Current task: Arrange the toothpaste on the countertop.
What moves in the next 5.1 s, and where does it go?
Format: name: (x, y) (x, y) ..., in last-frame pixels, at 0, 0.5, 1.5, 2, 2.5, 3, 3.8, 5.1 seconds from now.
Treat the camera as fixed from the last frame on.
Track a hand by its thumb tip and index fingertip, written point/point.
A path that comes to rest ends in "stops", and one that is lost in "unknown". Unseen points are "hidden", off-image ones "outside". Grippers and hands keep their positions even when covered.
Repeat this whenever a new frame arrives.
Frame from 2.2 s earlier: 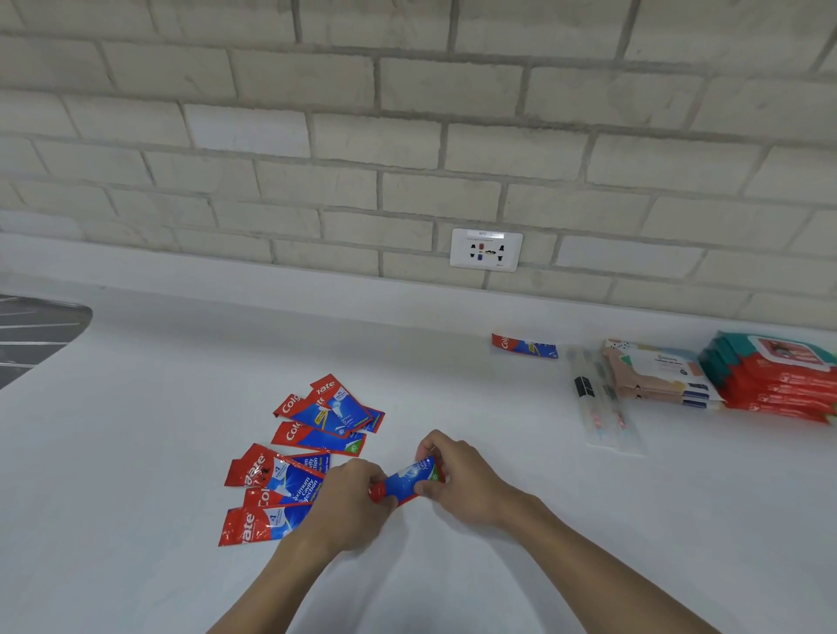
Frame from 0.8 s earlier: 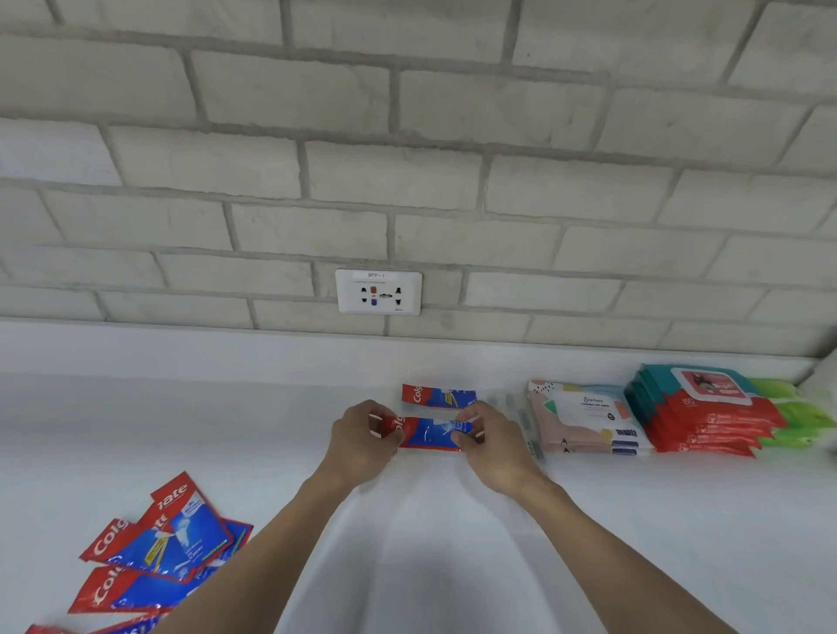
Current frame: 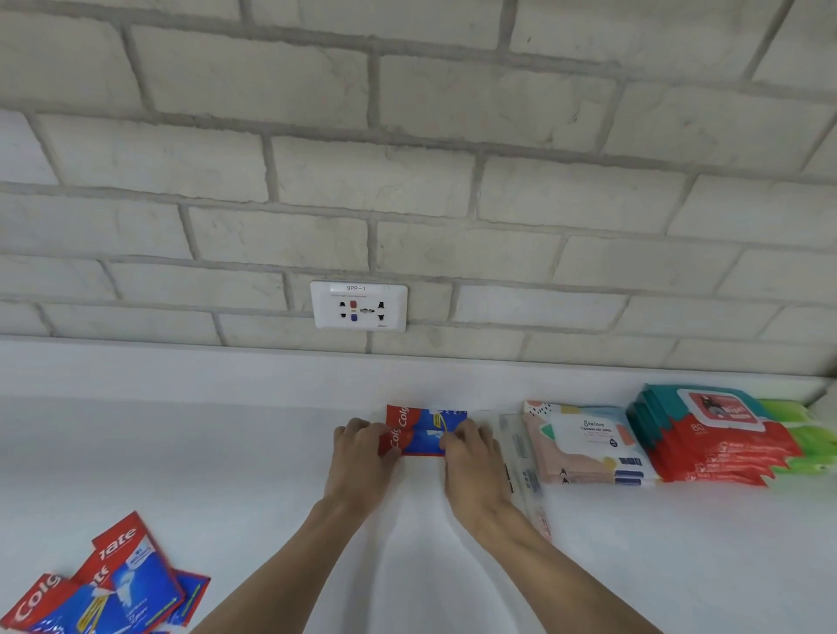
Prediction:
red and blue Colgate toothpaste sachet: (137, 566) (137, 566) (137, 566) (137, 566) (137, 566) (135, 572) (176, 570) (421, 486)
left hand: (393, 442)/(396, 428) (389, 444)/(397, 430) (356, 465)/(359, 433) (205, 566)/(217, 528) outside/(67, 601) outside/(69, 581) (100, 590)/(84, 538) (376, 491)/(373, 493)
right hand: (455, 485)/(445, 452) (432, 523)/(440, 485) (390, 478)/(392, 452) (255, 592)/(255, 558) outside/(144, 621) (123, 610)/(169, 563) (192, 584)/(213, 565) (457, 500)/(458, 476)

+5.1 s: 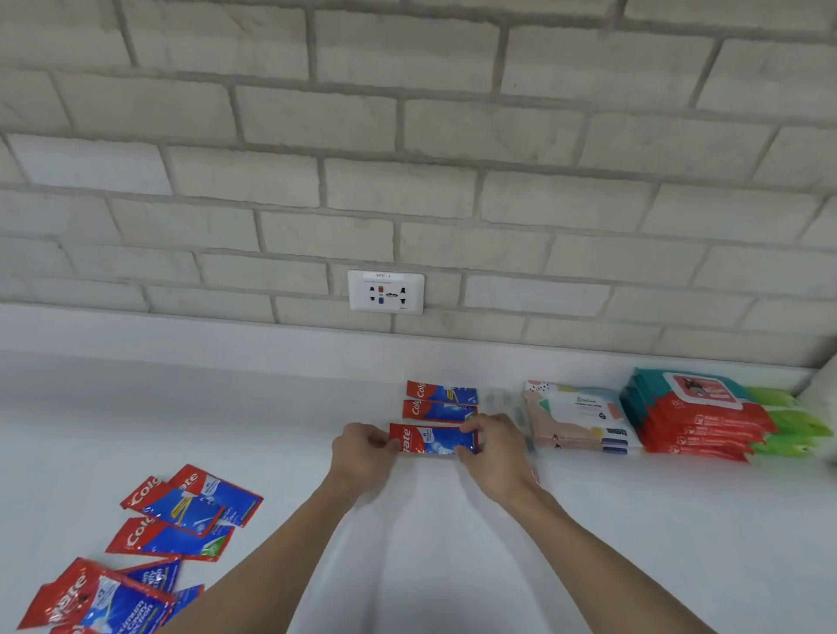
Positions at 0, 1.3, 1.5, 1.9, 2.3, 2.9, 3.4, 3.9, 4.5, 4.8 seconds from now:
red and blue Colgate toothpaste sachet: (217, 494) (217, 494) (217, 494) (217, 494) (217, 494) (211, 502) (222, 492) (293, 483) (407, 467) (429, 461)
left hand: (396, 439)/(393, 441) (408, 425)/(406, 419) (399, 430)/(395, 425) (348, 451)/(353, 453) (221, 464)/(228, 455) (202, 503)/(203, 485) (203, 482)/(186, 448) (262, 464)/(267, 456) (374, 455)/(371, 452) (389, 464)/(381, 444)
right hand: (462, 449)/(464, 431) (465, 437)/(465, 424) (461, 438)/(462, 424) (388, 462)/(380, 457) (267, 505)/(268, 488) (232, 515)/(257, 490) (255, 502)/(267, 493) (337, 490)/(346, 481) (449, 472)/(455, 460) (470, 462)/(469, 449)

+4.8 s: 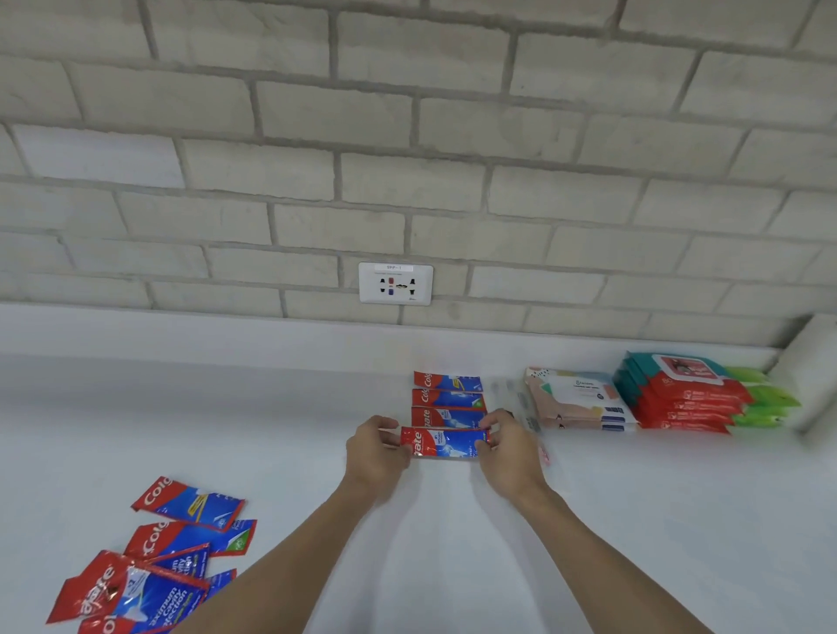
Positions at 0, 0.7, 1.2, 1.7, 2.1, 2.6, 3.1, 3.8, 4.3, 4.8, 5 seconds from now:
red and blue Colgate toothpaste sachet: (141, 593) (141, 593) (141, 593) (141, 593) (141, 593) (141, 593) (147, 606) (155, 604) (223, 541) (369, 484) (410, 480)
left hand: (406, 448)/(395, 429) (417, 437)/(416, 439) (415, 433)/(411, 427) (352, 455)/(355, 442) (240, 494)/(243, 477) (168, 548)/(173, 522) (177, 568)/(169, 536) (175, 561)/(163, 555) (213, 537)/(209, 526) (343, 481)/(339, 476) (377, 472)/(370, 459)
right hand: (482, 443)/(482, 429) (472, 444)/(474, 430) (467, 438)/(470, 427) (389, 457)/(386, 452) (287, 503)/(281, 494) (179, 604)/(210, 551) (200, 583)/(209, 576) (195, 562)/(209, 565) (291, 502)/(299, 505) (419, 459)/(425, 469) (455, 461)/(460, 468)

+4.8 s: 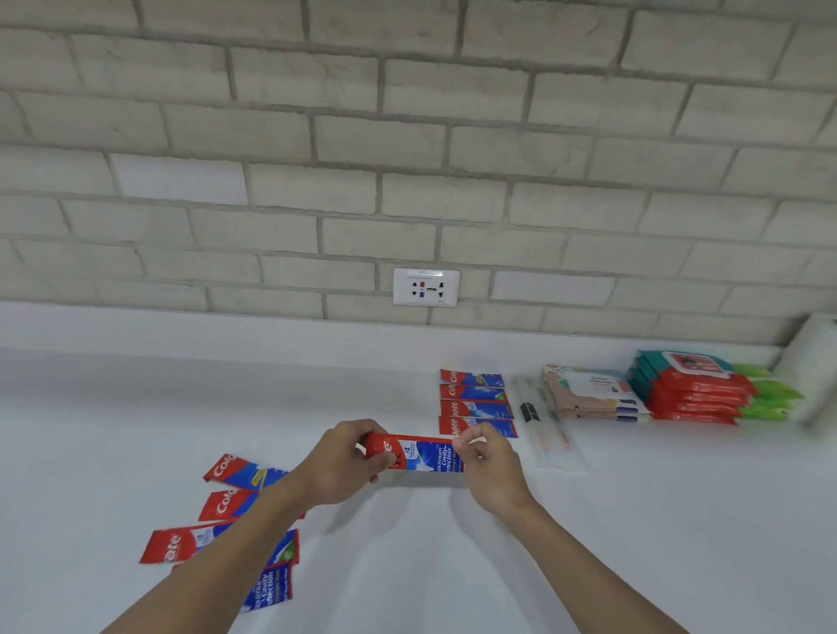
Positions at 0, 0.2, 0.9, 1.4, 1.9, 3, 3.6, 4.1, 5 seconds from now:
red and blue Colgate toothpaste sachet: (416, 454) (449, 452) (482, 454) (477, 448) (474, 444) (477, 444) (484, 446) stops
Colgate toothpaste sachet with yellow label: (249, 475) (249, 475) (249, 475) (249, 475) (249, 475) (249, 475) (249, 475) (266, 476) (312, 457)
left hand: (392, 452)/(388, 449) (420, 447)/(413, 436) (456, 454)/(447, 444) (455, 446)/(447, 436) (460, 434)/(455, 423) (446, 441)/(435, 421) (323, 467)/(327, 455) (227, 470)/(224, 460) (271, 430)/(275, 442)
right hand: (457, 436)/(462, 443) (488, 438)/(493, 444) (505, 456)/(509, 445) (494, 449)/(495, 436) (484, 449)/(486, 421) (471, 445)/(476, 425) (355, 477)/(348, 473) (280, 484)/(296, 462) (323, 459)/(333, 448)

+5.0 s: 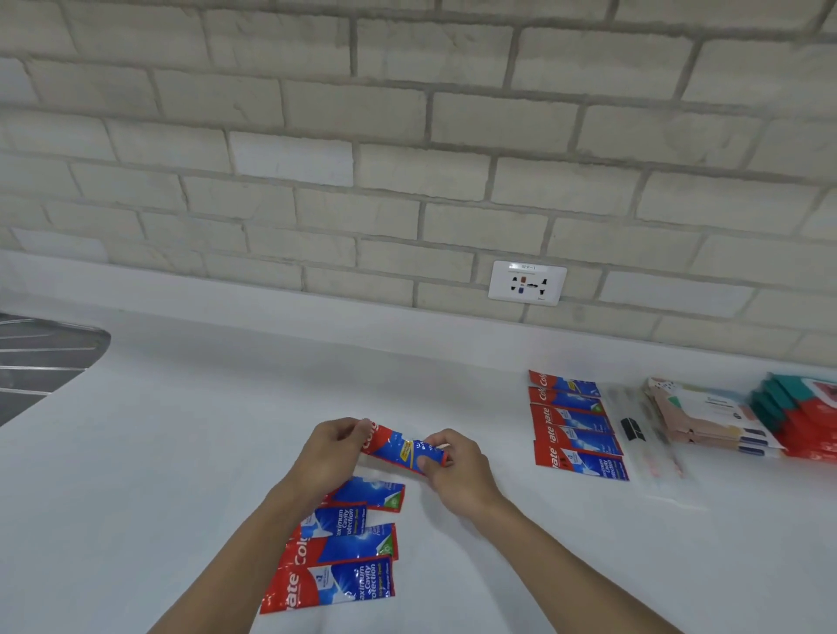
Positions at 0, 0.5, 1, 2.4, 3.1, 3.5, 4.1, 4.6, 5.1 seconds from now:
Colgate toothpaste sachet with yellow label: (405, 451) (514, 421) (562, 387) stops
Colgate toothpaste sachet with green corner: (361, 493) (361, 493) (361, 493) (361, 493) (361, 493) (361, 493) (356, 493) (371, 495) (399, 472)
left hand: (370, 421)/(374, 433) (475, 409)/(474, 405) (532, 375)/(519, 373) (524, 371)/(515, 368) (471, 408)/(481, 402) (355, 449)/(357, 438) (332, 484)/(323, 458) (347, 496)/(336, 470) (370, 465)/(366, 454)
right hand: (416, 455)/(426, 445) (542, 425)/(553, 414) (597, 390)/(607, 381) (591, 376)/(592, 372) (512, 415)/(500, 404) (410, 472)/(408, 453) (384, 498)/(391, 472) (393, 507)/(403, 482) (427, 481)/(432, 473)

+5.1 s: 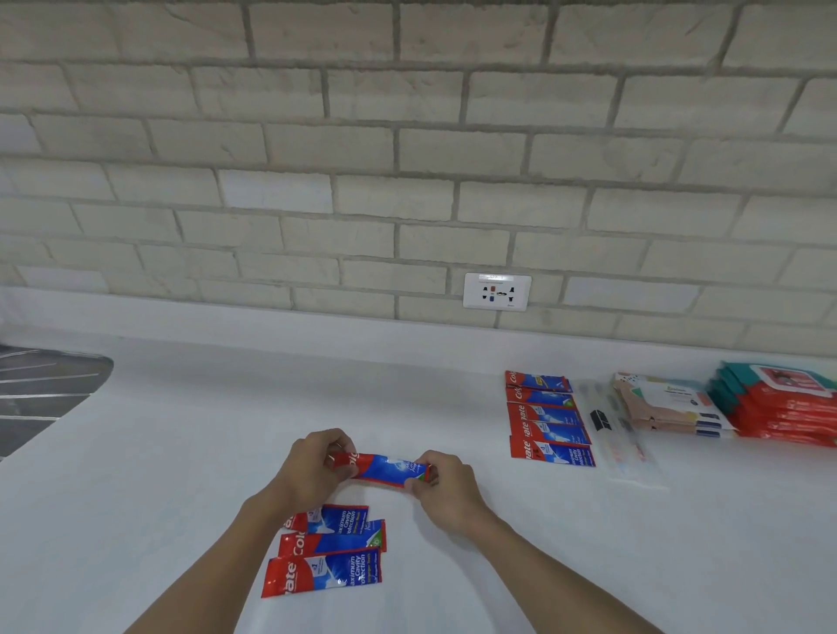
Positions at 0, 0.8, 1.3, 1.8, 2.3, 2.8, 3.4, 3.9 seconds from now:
Colgate toothpaste sachet with green corner: (383, 469) (514, 414) (542, 387) (541, 392) stops
left hand: (357, 464)/(353, 455) (487, 406)/(485, 403) (515, 382)/(500, 372) (518, 387)/(505, 385) (514, 384)/(499, 381) (492, 390)/(493, 377) (377, 450)/(385, 431) (291, 511)/(287, 484)
right hand: (409, 476)/(413, 469) (540, 425)/(553, 419) (567, 388)/(575, 379) (567, 394)/(575, 385) (564, 390)/(566, 379) (543, 399)/(534, 389) (450, 457)/(437, 447) (358, 512)/(364, 486)

